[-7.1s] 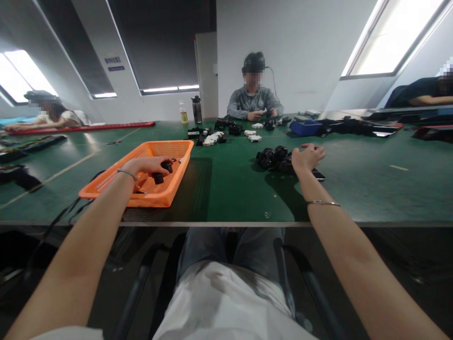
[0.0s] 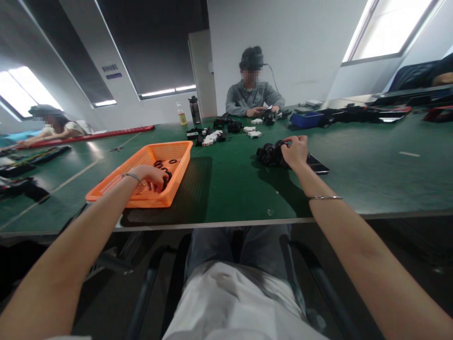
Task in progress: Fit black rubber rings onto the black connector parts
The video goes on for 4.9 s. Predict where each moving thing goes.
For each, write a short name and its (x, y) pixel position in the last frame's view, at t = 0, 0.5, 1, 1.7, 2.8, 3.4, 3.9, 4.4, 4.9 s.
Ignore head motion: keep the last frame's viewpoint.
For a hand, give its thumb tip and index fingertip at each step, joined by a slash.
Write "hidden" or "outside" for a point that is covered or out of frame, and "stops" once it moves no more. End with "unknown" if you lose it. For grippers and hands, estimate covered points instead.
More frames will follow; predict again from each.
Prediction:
black connector body: (166, 178) hidden hidden (227, 168) (233, 166) stops
black connector cap nut: (287, 144) (288, 143) (277, 145) (239, 162) (238, 164) stops
right hand: (284, 146)/(283, 143) (284, 146)/(283, 143) (273, 147)/(270, 144) (238, 162)/(235, 162) (239, 172)/(236, 160) stops

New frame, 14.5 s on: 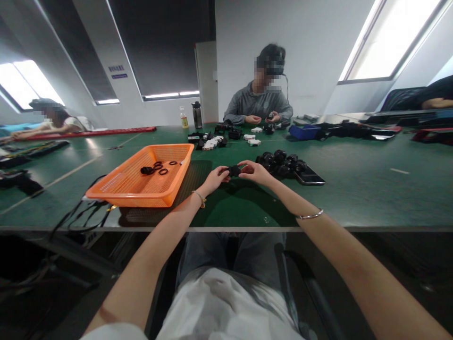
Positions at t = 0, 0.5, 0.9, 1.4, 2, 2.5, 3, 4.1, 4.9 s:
right hand: (239, 176)/(237, 168) (239, 177)/(236, 168) (238, 176)/(236, 170) (238, 176)/(237, 168) (239, 179)/(236, 170) (238, 176)/(237, 168) (238, 175)/(236, 168) (238, 174)/(237, 174) (237, 170)/(241, 178)

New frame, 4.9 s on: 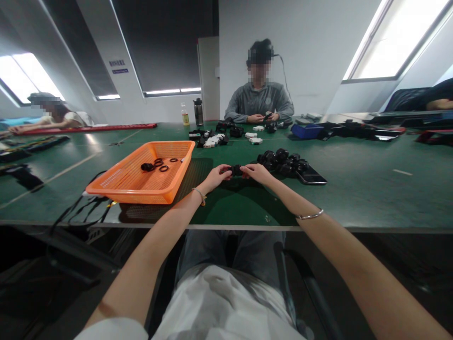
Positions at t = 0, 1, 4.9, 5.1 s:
black connector body: (234, 171) (234, 171) (225, 165) (223, 165)
black connector cap nut: (239, 170) (239, 170) (230, 165) (228, 164)
left hand: (232, 173)/(232, 169) (232, 172)/(232, 169) (225, 161)/(224, 166) (221, 160)/(224, 168)
right hand: (238, 168)/(242, 176) (239, 177)/(235, 166) (225, 164)/(227, 160) (228, 160)/(227, 159)

